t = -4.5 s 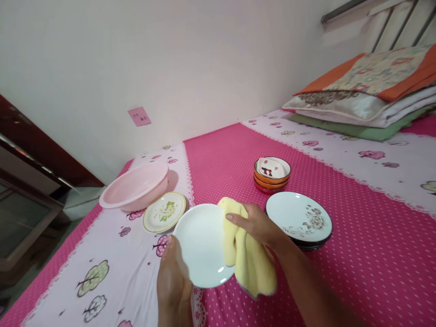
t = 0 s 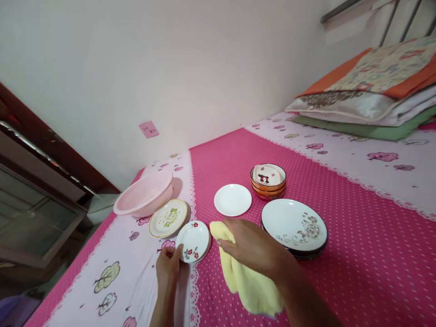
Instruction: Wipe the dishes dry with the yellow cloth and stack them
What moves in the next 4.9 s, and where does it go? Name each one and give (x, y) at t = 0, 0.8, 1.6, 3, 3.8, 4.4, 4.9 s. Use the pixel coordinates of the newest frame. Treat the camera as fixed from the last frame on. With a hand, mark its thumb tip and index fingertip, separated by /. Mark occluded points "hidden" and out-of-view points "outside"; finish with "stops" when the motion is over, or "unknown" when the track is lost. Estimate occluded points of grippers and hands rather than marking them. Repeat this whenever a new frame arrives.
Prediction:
yellow cloth: (244, 277) (237, 255) (228, 252) (232, 244) (230, 230) (191, 246) (202, 237)
small white plate with red flowers: (193, 241) (181, 237) (186, 240) (187, 244) (190, 245) (192, 252) (201, 247)
left hand: (183, 242)/(176, 253) (172, 235)/(171, 231) (163, 242)/(173, 228) (169, 239)/(177, 225) (174, 238)/(181, 225) (177, 239)/(192, 228) (187, 235)/(199, 222)
right hand: (223, 239)/(225, 237) (224, 228)/(225, 230) (223, 232)/(228, 223) (237, 225)/(236, 230) (234, 212)/(237, 218) (190, 263)/(182, 248) (207, 230)/(198, 222)

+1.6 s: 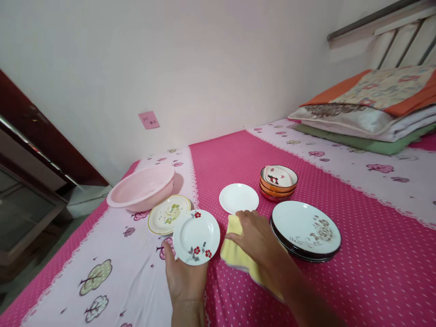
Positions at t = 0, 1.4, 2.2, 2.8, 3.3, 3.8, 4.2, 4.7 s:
yellow cloth: (238, 252) (244, 244) (246, 228) (205, 243) (217, 234) (222, 264) (206, 263) (230, 239)
small white plate with red flowers: (196, 237) (197, 242) (201, 243) (205, 251) (215, 246) (197, 237) (210, 235) (218, 239)
left hand: (169, 238)/(180, 224) (176, 236)/(184, 220) (181, 235)/(189, 221) (186, 235)/(202, 224) (198, 232)/(211, 218) (173, 236)/(182, 217) (191, 236)/(205, 227) (196, 234)/(207, 218)
right hand: (234, 231)/(237, 222) (250, 224)/(248, 229) (252, 209)/(253, 216) (203, 262)/(195, 245) (222, 227)/(212, 218) (219, 241)/(213, 236) (210, 253)/(197, 252) (231, 222)/(227, 217)

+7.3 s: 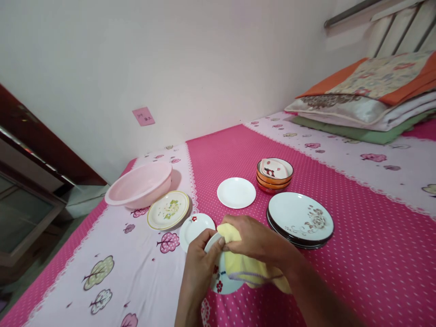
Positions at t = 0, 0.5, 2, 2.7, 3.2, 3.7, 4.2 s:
yellow cloth: (244, 259) (234, 255) (254, 254) (228, 252) (230, 249) (243, 246) (252, 246)
small white plate with red flowers: (225, 265) (204, 239) (223, 249) (203, 220) (206, 211) (213, 215) (205, 219)
left hand: (226, 237)/(224, 244) (190, 226)/(188, 225) (207, 234)/(208, 242) (189, 226)/(193, 232) (194, 224)/(196, 227) (201, 226)/(198, 227) (191, 227)/(188, 230)
right hand: (226, 244)/(224, 236) (217, 228)/(213, 218) (233, 230)/(224, 221) (218, 217)/(213, 205) (218, 223)/(213, 207) (229, 221)/(223, 203) (238, 227)/(233, 215)

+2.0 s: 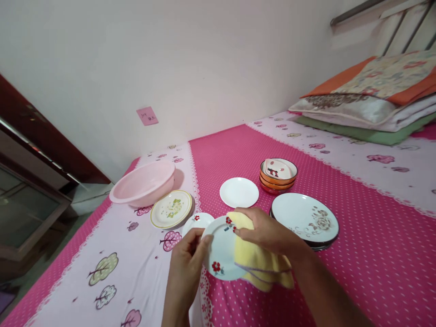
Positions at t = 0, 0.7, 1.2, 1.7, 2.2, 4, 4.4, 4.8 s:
yellow cloth: (258, 254) (231, 252) (233, 249) (246, 246) (255, 246) hidden hidden hidden
small white plate with red flowers: (226, 248) (206, 219) (209, 210) (216, 214) (208, 218) (298, 209) stops
left hand: (211, 233)/(211, 241) (193, 224)/(197, 231) (197, 223)/(199, 226) (204, 225)/(201, 226) (195, 226)/(191, 229) (287, 206)/(275, 210) (290, 208)/(281, 209) (292, 212)/(282, 208)
right hand: (236, 230)/(227, 220) (221, 217)/(217, 205) (221, 222)/(216, 206) (232, 221)/(226, 203) (241, 227)/(236, 215) unknown

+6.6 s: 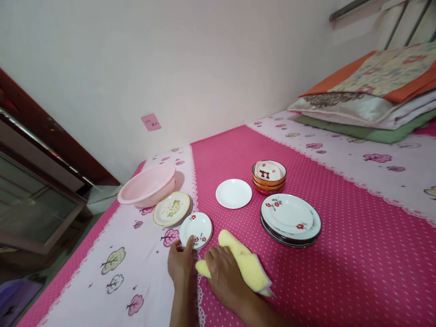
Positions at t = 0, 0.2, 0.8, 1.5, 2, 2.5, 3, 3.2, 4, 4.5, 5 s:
yellow cloth: (242, 263) (243, 263) (242, 263) (245, 261) (241, 250) (255, 263) (250, 271) (226, 274) (227, 274) (236, 282) (237, 266)
small white plate with red flowers: (196, 231) (196, 231) (194, 233) (173, 237) (180, 233) (182, 241) (198, 251) (212, 255) (207, 260) (215, 259) (216, 258)
left hand: (191, 236)/(183, 242) (189, 236)/(185, 242) (184, 238)/(180, 240) (173, 244)/(169, 232) (180, 243)/(173, 227) (181, 248)/(178, 231) (192, 248)/(196, 232) (198, 247)/(213, 234) (186, 258)/(199, 236) (194, 261)/(210, 245) (199, 258)/(208, 239)
right hand: (213, 267)/(207, 267) (212, 266)/(207, 266) (212, 268)/(206, 267) (216, 272)/(208, 265) (241, 235)/(243, 234) (253, 234)/(252, 239) (259, 226)/(248, 217) (221, 282)/(212, 253) (231, 254)/(218, 248) (205, 268)/(195, 269) (227, 257)/(213, 252)

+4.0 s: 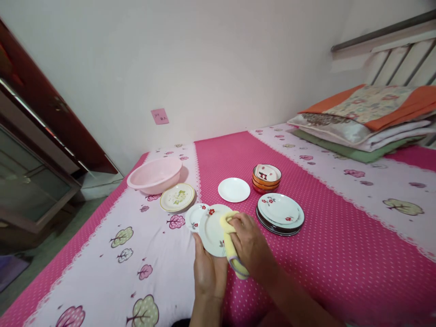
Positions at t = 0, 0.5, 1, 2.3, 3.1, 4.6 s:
yellow cloth: (232, 243) (239, 247) (240, 237) (250, 256) (246, 274) (255, 271)
small white plate with red flowers: (218, 231) (224, 231) (225, 230) (236, 261) (224, 251) (230, 250)
left hand: (198, 231)/(208, 216) (204, 235)/(218, 223) (208, 232)/(217, 218) (238, 243)/(245, 248) (221, 232)/(219, 231) (221, 232)/(220, 245)
right hand: (235, 230)/(225, 225) (216, 237)/(208, 237) (232, 231)/(222, 226) (246, 242)/(235, 227) (232, 236)/(232, 236) (238, 236)/(235, 232)

